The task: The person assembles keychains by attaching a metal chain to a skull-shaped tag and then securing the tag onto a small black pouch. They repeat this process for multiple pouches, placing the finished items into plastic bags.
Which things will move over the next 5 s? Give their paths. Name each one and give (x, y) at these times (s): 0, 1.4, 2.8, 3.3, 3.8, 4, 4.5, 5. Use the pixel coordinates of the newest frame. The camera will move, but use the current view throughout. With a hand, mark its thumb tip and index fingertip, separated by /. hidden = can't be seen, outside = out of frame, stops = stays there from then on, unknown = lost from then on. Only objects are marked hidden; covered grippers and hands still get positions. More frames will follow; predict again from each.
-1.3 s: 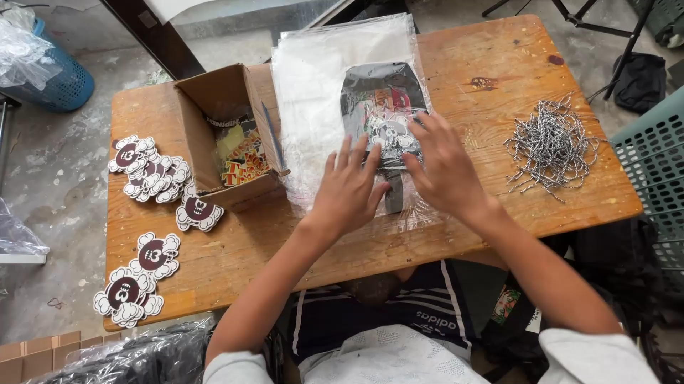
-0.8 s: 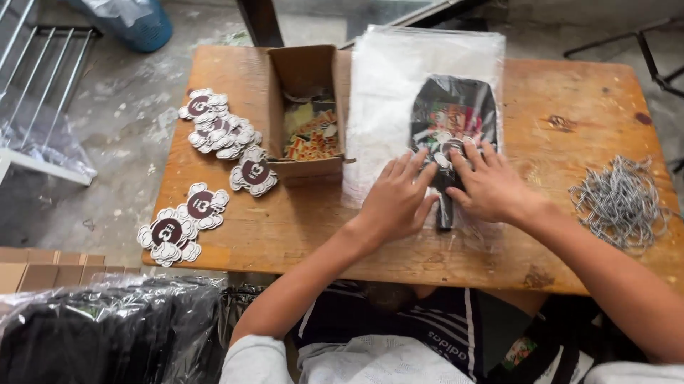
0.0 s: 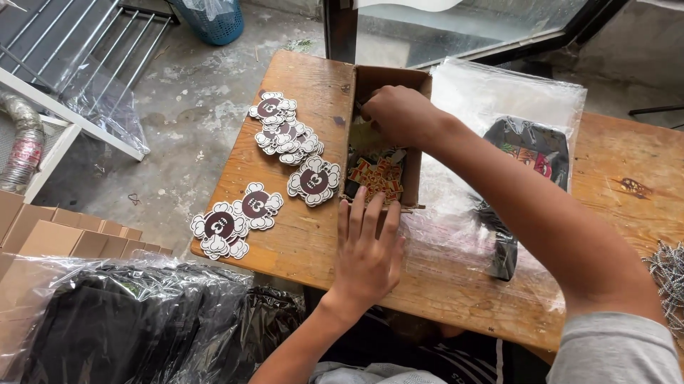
black pouch in clear plastic bag: (524, 171) (524, 171) (528, 182) (529, 183) (537, 208) stops
left hand: (401, 238)/(398, 205) (469, 284)/(504, 252) (438, 250)/(467, 234) (407, 262)/(439, 245) (426, 272)/(430, 271) (423, 267)/(428, 267) (437, 237)/(437, 232) (449, 210)/(447, 197)
right hand: (374, 126)/(376, 121) (580, 304)/(581, 295) (479, 267)/(532, 234) (554, 297)/(578, 285) (582, 325)/(574, 316) (577, 322)/(567, 307) (597, 273)/(585, 277) (595, 246)/(582, 251)

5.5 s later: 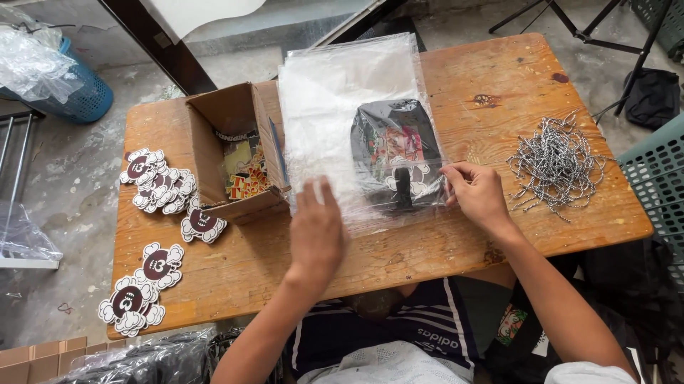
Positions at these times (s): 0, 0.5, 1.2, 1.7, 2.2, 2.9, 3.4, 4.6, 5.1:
black pouch in clear plastic bag: (397, 155) (394, 150) (412, 110) (302, 301) outside outside outside hidden hidden
left hand: (331, 221)/(322, 178) (380, 205)/(399, 178) (327, 176)/(313, 151) (215, 360)/(218, 337) outside outside outside (538, 337)/(557, 325) (580, 342)/(561, 306)
right hand: (446, 168)/(439, 174) (445, 165)/(458, 147) (430, 129)/(445, 112) (360, 280)/(341, 256) (213, 379)/(212, 361) (208, 352)/(201, 340) (249, 349)/(238, 338) (530, 350)/(550, 343) outside

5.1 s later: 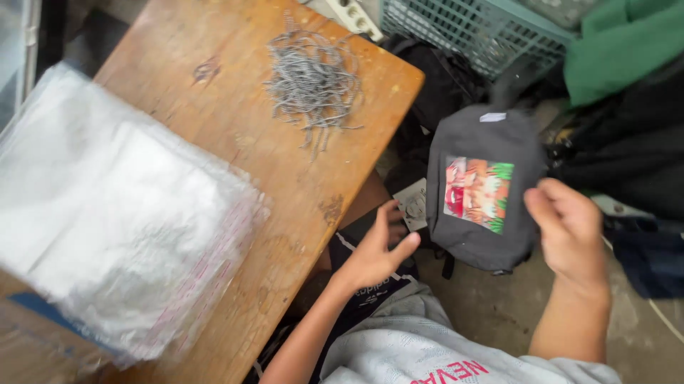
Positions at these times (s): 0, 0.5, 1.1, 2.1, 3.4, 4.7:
black pouch with anime print: (484, 190) (225, 228) (175, 270) (184, 271) (136, 242) (136, 242)
left hand: (415, 234)/(398, 202) (119, 307)/(89, 311) (30, 371)/outside (11, 309)/(7, 323) (204, 311)/(202, 298) outside
right hand: (530, 192)/(543, 215) (265, 345)/(252, 329) (188, 216)/(180, 195) (187, 223)/(205, 219) (265, 111)/(263, 99) outside

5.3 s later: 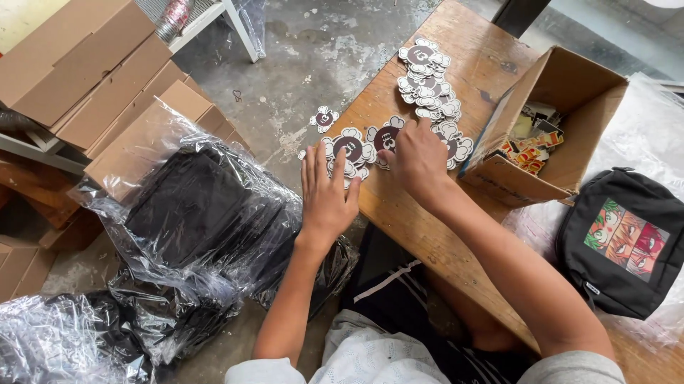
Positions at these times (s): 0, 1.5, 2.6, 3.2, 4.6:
skull-shaped tag: (389, 140) (680, 244) (669, 254) (670, 257) outside
metal ball chain: hidden outside (679, 260) (668, 257) outside
small pile of skull-shaped tags: (345, 155) (468, 178) stops
left hand: (359, 178)/(343, 149) (683, 250)/(672, 246) (660, 257)/(653, 254) (648, 250)/(650, 253) (622, 236)/(674, 212)
right hand: (381, 157)/(409, 139) outside (683, 264)/(680, 266) (669, 268)/(669, 256) outside

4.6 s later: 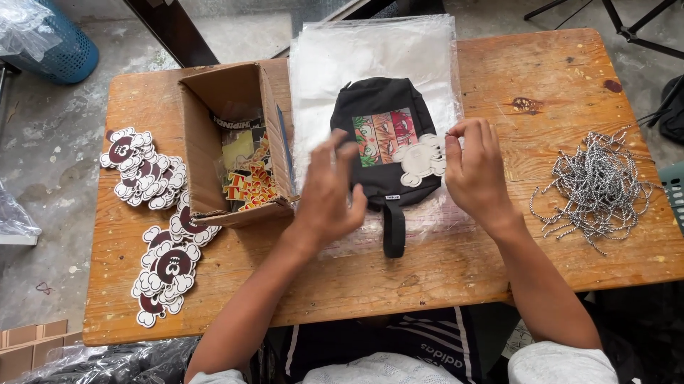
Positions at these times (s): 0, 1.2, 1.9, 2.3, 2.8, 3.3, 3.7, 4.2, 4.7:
skull-shaped tag: (420, 160) (420, 231) (406, 224) stops
metal ball chain: (446, 143) (395, 209) (394, 200) (392, 198) (391, 189) (387, 192) (386, 193) (389, 198) (390, 198)
left hand: (355, 187)/(358, 146) (389, 212)/(392, 218) (378, 189)/(379, 191) (381, 189)/(384, 188) (387, 190)/(387, 185) (386, 190)/(381, 184) (387, 192)/(383, 185) (380, 190)/(386, 180) (385, 192)/(391, 193)
right hand: (454, 136)/(453, 138) (396, 220)/(404, 197) (422, 193)/(410, 192) (406, 196)/(401, 184) (396, 185)/(394, 173) (389, 191)/(386, 183) (388, 198)/(384, 187) (396, 190)/(391, 190) (394, 189)/(388, 191)

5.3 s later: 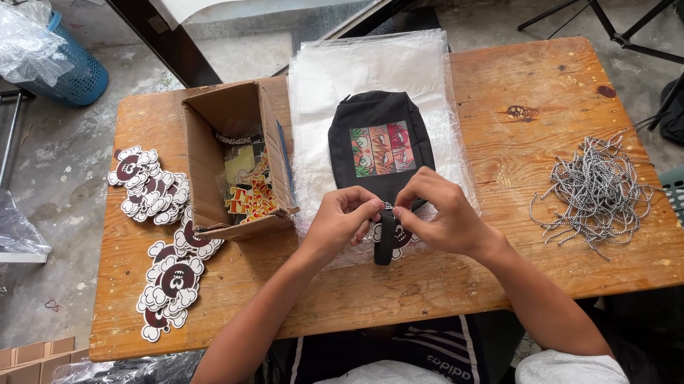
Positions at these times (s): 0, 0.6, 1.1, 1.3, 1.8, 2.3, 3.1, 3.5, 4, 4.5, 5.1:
black pouch with anime print: (382, 149) (382, 149) (382, 149) (382, 149) (382, 149) (382, 149) (382, 149) (382, 149) (382, 149) (381, 156) (414, 165)
skull-shaped tag: (398, 233) (398, 233) (398, 233) (398, 233) (398, 233) (398, 233) (398, 233) (393, 236) (385, 196) (383, 193) (439, 244)
metal ball chain: (388, 208) (389, 208) (386, 206) (384, 206) (385, 209) (386, 205) (386, 207) (387, 204) (383, 208) (385, 210) (434, 245)
left hand: (377, 204)/(380, 209) (382, 205)/(388, 201) (380, 204)/(385, 205) (381, 206)/(384, 207) (381, 203)/(385, 205) (383, 200)/(386, 199) (378, 205)/(383, 208) (377, 202)/(380, 203) (365, 192)/(357, 185) (361, 182)/(328, 167) (418, 200)/(404, 189)
right hand: (394, 208)/(398, 208) (393, 203)/(387, 206) (390, 204)/(389, 204) (391, 207)/(386, 212) (389, 203)/(388, 203) (389, 200)/(389, 204) (397, 200)/(391, 208) (402, 224)/(402, 208) (383, 176)/(377, 176) (406, 182)/(436, 181) (475, 239)/(472, 213)

